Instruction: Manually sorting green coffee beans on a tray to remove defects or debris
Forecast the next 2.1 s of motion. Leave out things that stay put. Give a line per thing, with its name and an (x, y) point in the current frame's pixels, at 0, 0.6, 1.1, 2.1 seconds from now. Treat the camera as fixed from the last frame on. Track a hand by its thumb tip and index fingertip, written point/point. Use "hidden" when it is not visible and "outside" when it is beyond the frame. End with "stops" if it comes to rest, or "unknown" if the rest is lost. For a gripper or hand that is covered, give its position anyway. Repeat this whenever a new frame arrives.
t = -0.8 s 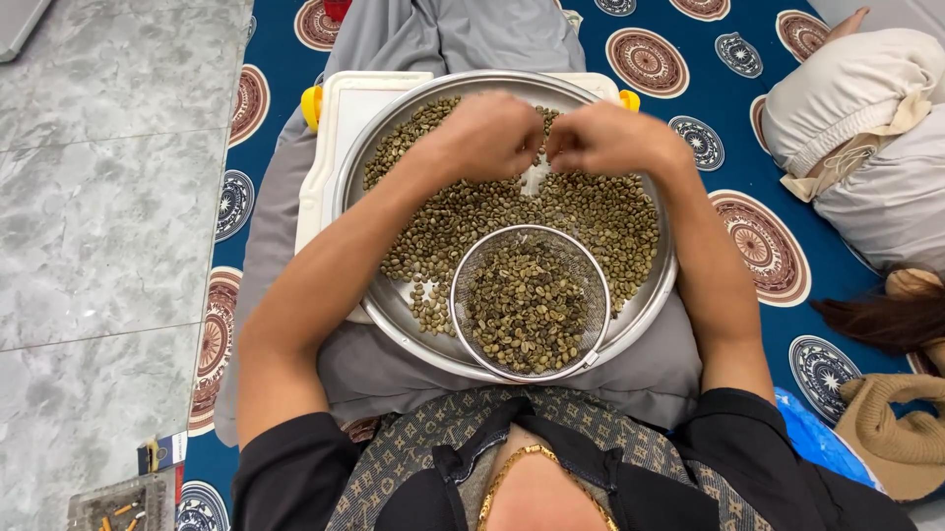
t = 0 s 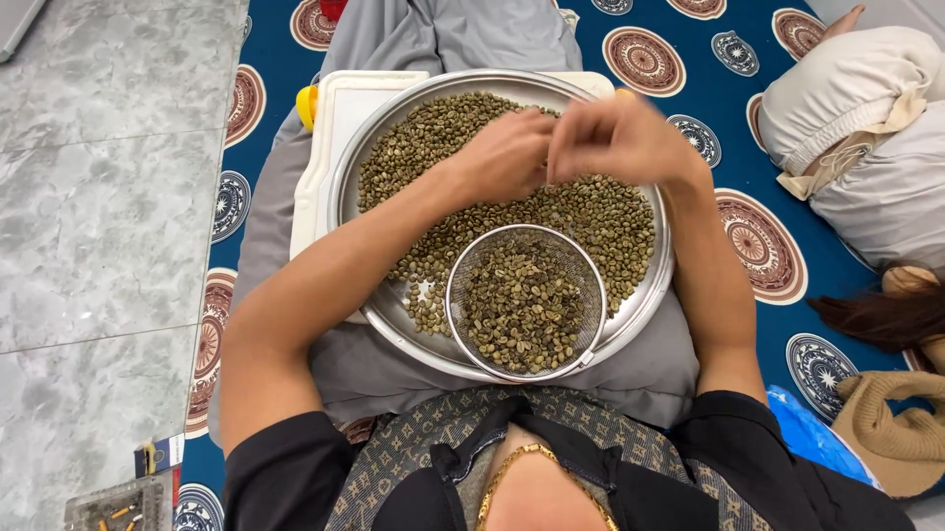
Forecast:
green coffee beans: (543, 189) (546, 160) (543, 196) (547, 164)
left hand: (551, 166)/(557, 160) (540, 144)/(526, 145) (552, 186)/(548, 188) (539, 150)/(536, 144)
right hand: (558, 180)/(554, 166) (569, 143)/(561, 141) (563, 170)/(557, 163) (560, 184)/(564, 160)

